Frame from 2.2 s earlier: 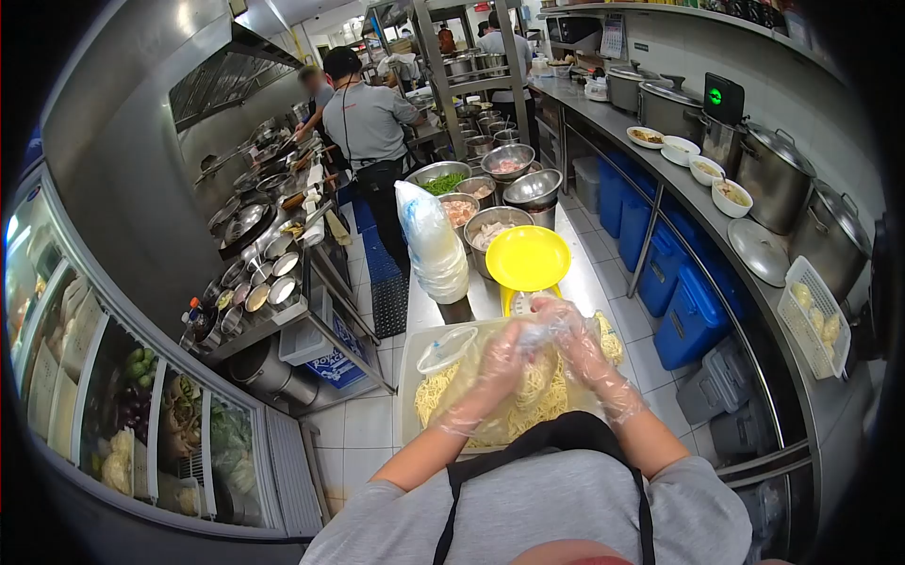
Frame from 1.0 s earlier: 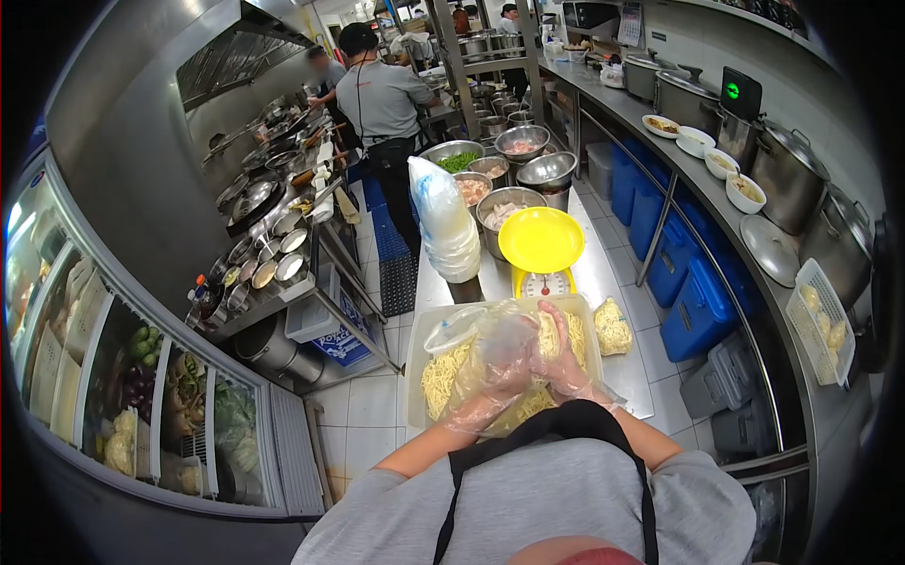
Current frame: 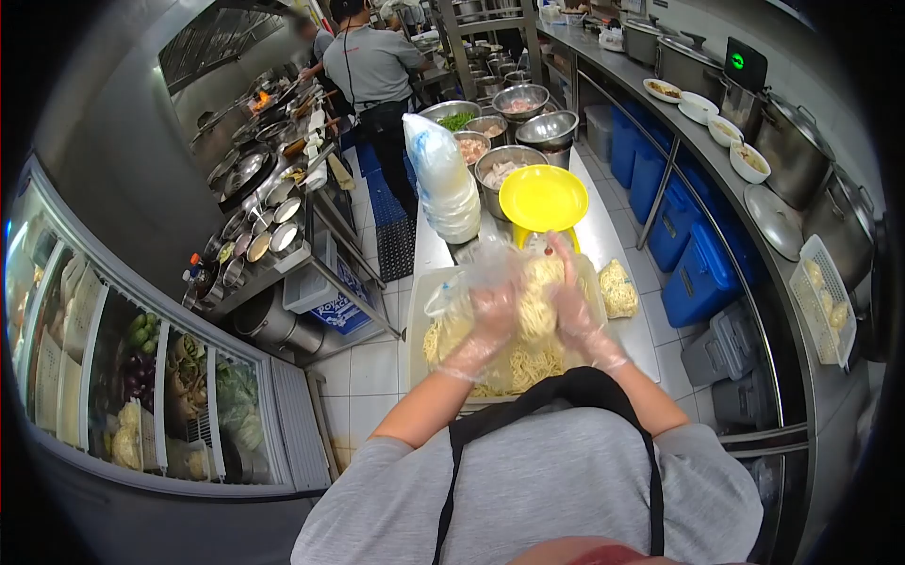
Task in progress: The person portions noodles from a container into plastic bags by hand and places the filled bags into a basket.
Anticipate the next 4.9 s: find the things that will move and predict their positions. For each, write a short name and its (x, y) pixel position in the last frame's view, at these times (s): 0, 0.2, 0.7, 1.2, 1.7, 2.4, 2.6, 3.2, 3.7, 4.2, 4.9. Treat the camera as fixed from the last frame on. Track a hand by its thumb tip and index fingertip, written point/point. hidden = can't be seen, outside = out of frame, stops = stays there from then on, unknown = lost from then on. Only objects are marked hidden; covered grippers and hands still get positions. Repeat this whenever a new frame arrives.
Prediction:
knotted plastic bag of noodles: (534, 299) (539, 301) (534, 284) (537, 308) (539, 326) (525, 330) (525, 337) (521, 344) (517, 341) (503, 353) (498, 354)
left hand: (516, 273)/(507, 253) (535, 287)/(522, 269) (517, 270)/(516, 251) (539, 308)/(544, 286) (541, 311)/(546, 300) (516, 301)/(510, 304) (519, 317)/(515, 311) (511, 325)/(509, 315) (498, 314)/(498, 305) (500, 331)/(500, 322) (494, 338)/(493, 332)
right hand: (541, 281)/(547, 244) (525, 302)/(539, 258) (520, 299)/(546, 238) (610, 244)/(596, 272) (582, 305)/(569, 284) (533, 311)/(532, 302) (532, 306)/(527, 309) (515, 329)/(523, 315) (507, 322)/(513, 316) (506, 331)/(511, 324) (509, 341)/(514, 332)

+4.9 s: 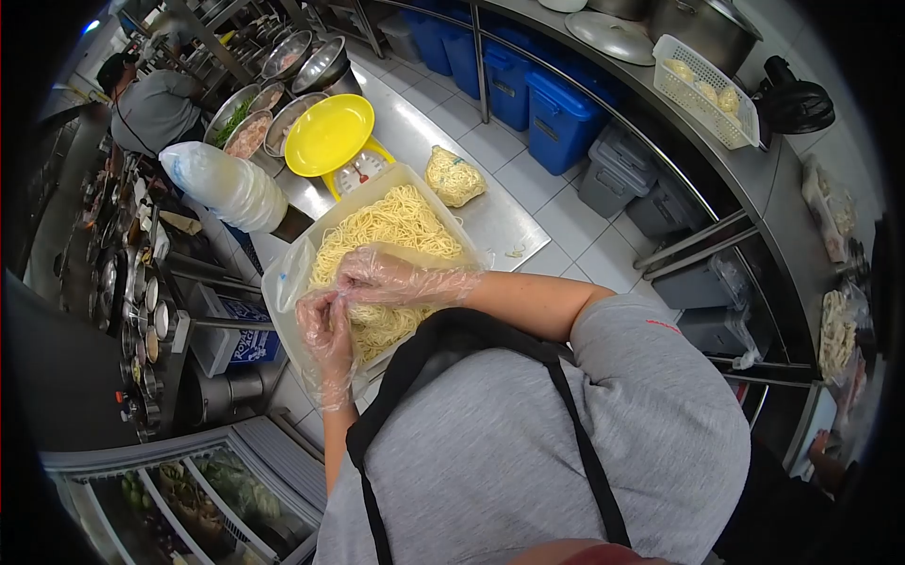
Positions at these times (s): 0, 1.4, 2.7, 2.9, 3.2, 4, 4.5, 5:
knotted plastic bag of noodles: (362, 309) (440, 178) (703, 93) stops
left hand: (341, 302)/(335, 297) (356, 295)/(340, 285) (364, 302)/(355, 292) (354, 305)/(348, 295) (310, 313)/(302, 308) (286, 293)/(277, 285) (300, 304)/(295, 297) (313, 304)/(309, 301)
right hand: (349, 298)/(350, 285) (466, 140)/(420, 147) (491, 108)/(480, 81) (591, 65)/(589, 48) (702, 81)/(707, 79) (822, 199)/(816, 160) unknown

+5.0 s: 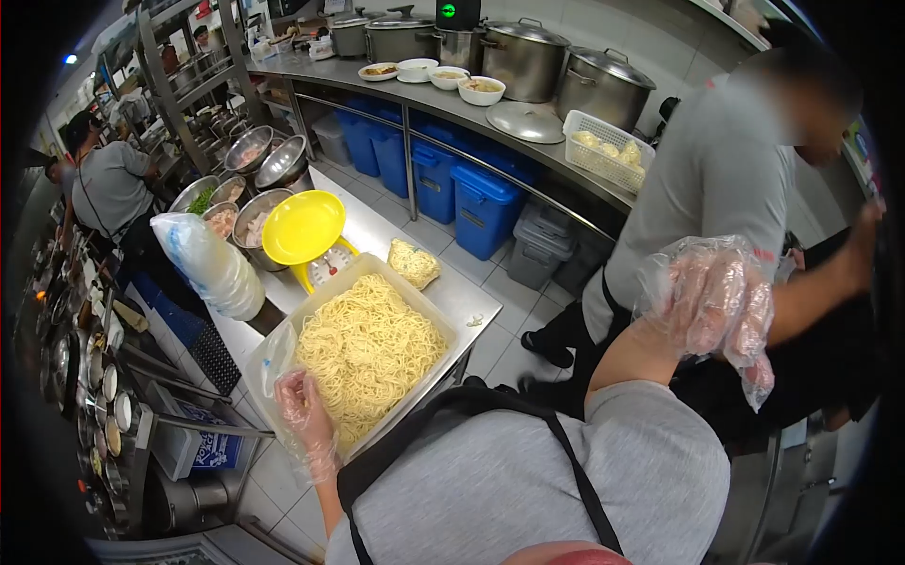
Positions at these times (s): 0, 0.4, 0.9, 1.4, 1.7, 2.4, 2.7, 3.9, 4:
knotted plastic bag of noodles: (607, 155) (607, 155) (595, 158) (625, 131) (633, 158) hidden hidden hidden hidden
clear plastic portion bag: (277, 356) (277, 356) (277, 356) (277, 356) (277, 356) (277, 356) (277, 356) (282, 353) (288, 340)
left hand: (309, 379)/(305, 377) (262, 357)/(255, 351) (389, 203)/(389, 189) (423, 176)/(424, 168) (425, 184)/(426, 176) (405, 217)/(407, 204) (330, 288)/(324, 277) (280, 371)/(274, 354) (282, 364)/(277, 341)
right hand: (731, 374)/(713, 332) (696, 190)/(673, 153) (594, 157)/(594, 156) (633, 124)/(635, 129) (624, 148)/(629, 144) (577, 138)/(572, 132) (564, 123)/(566, 111) (352, 334)/(335, 325) (334, 351)/(316, 340)

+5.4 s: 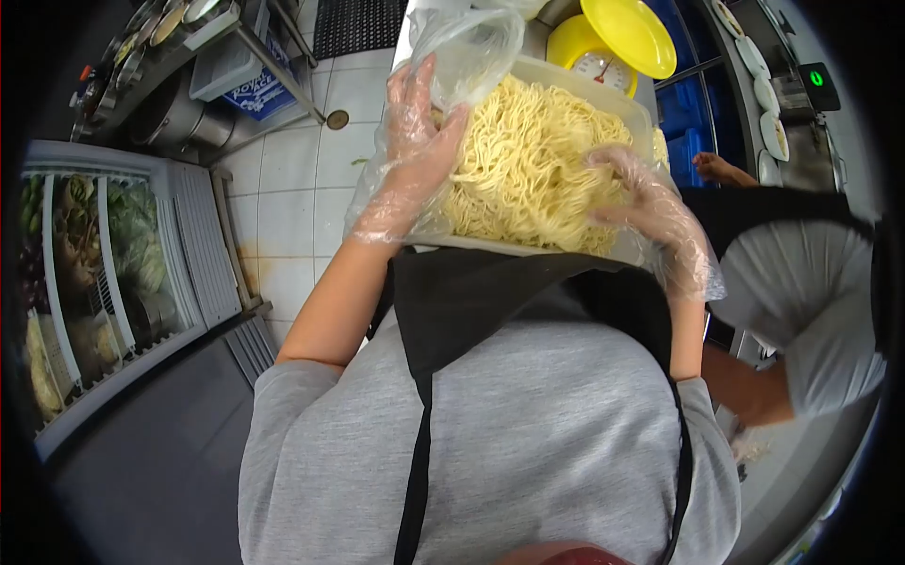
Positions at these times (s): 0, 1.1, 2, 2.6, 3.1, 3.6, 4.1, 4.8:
clear plastic portion bag: (470, 56) (469, 51) (568, 169) (565, 140) (546, 120) (578, 164) (581, 143) (575, 131)
handful of yellow noodles: (580, 191) (636, 125) (678, 151) (587, 168) (575, 115) (579, 141) (654, 95) (588, 120)
left hand: (461, 108)/(432, 55) (457, 106)/(441, 55) (570, 183)/(587, 149) (593, 196)/(631, 155) (566, 125)/(559, 72) (563, 143)/(560, 69) (551, 145)/(552, 76) (553, 139)/(550, 66)
right hand: (600, 215)/(593, 161) (646, 154)/(651, 114) (664, 185)/(692, 127) (560, 120)/(540, 110) (628, 174)/(612, 123) (607, 163)/(590, 132) (686, 127)/(669, 61) (609, 189)/(624, 92)

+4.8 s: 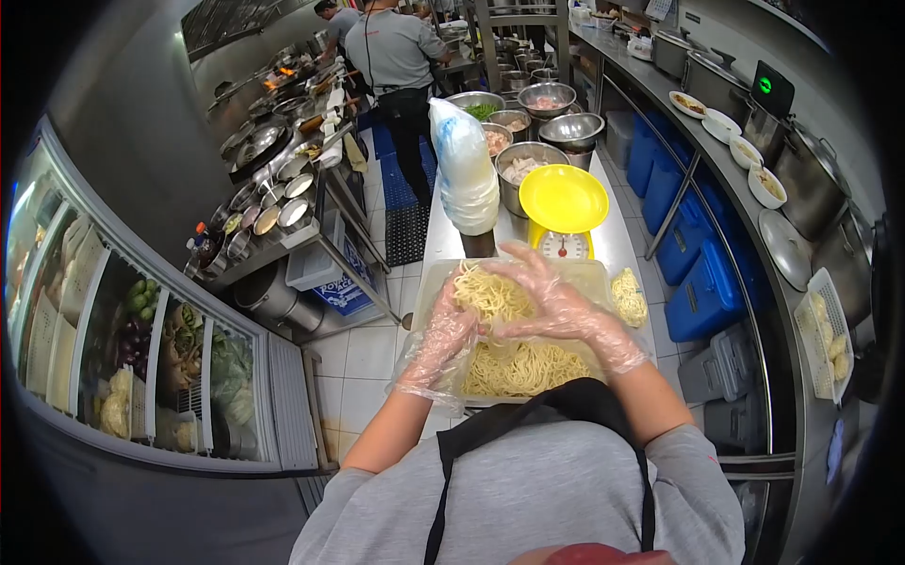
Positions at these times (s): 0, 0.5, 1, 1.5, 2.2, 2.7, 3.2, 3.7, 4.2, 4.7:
clear plastic portion bag: (489, 304) (495, 310) (511, 309) (506, 309) (502, 308) (512, 316) (502, 314) (499, 308) (502, 313) (570, 201)
handful of yellow noodles: (489, 294) (495, 301) (510, 307) (508, 306) (502, 305) (513, 313) (501, 311) (500, 306) (503, 311) (571, 202)
left hand: (480, 313)/(473, 267) (480, 307)/(464, 264) (504, 322)/(499, 283) (471, 290)/(486, 252) (483, 293)/(475, 249) (508, 307)/(510, 279) (487, 296)/(486, 262) (470, 279)/(477, 243) (481, 294)/(487, 256) (557, 151)/(556, 123)
right hand: (501, 332)/(490, 270) (512, 345)/(502, 277) (523, 288)/(514, 267) (507, 279)/(520, 256) (503, 319)/(491, 250) (505, 285)/(473, 225) (501, 146)/(508, 145) (518, 296)/(510, 244) (525, 252)/(521, 218) (547, 345)/(553, 307)

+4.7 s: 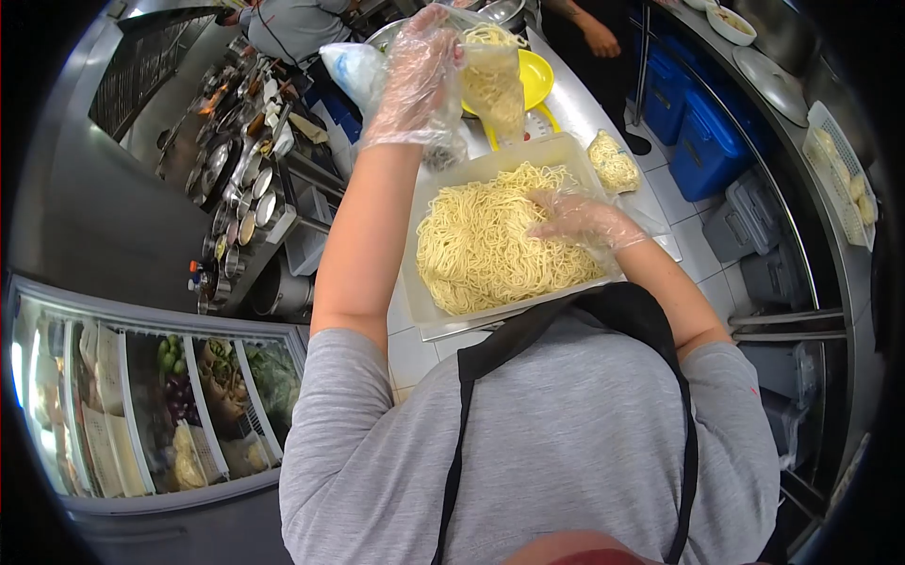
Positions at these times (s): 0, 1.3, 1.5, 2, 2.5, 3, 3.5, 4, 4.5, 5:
clear plastic portion bag: (491, 78) (496, 72) (505, 195) (484, 198) (476, 206) (472, 214) (484, 205) (492, 97) (512, 60) (512, 61)
handful of yellow noodles: (492, 78) (498, 72) (506, 205) (485, 200) (484, 201) (483, 202) (483, 203) (495, 104) (515, 68) (515, 68)
left hand: (449, 33)/(441, 10) (482, 62)/(470, 28) (475, 170)/(487, 121) (473, 215)/(466, 158) (471, 215)/(446, 168) (484, 231)/(474, 193) (466, 212)/(450, 168) (457, 48)/(441, 20) (481, 32)/(470, 13) (489, 35)/(474, 16)
right hand: (534, 236)/(530, 195) (518, 144)/(517, 118) (498, 166)/(496, 151) (481, 179)/(475, 169) (481, 199)/(475, 184) (442, 162)/(438, 154) (484, 108)/(485, 102) (546, 246)/(528, 199) stops

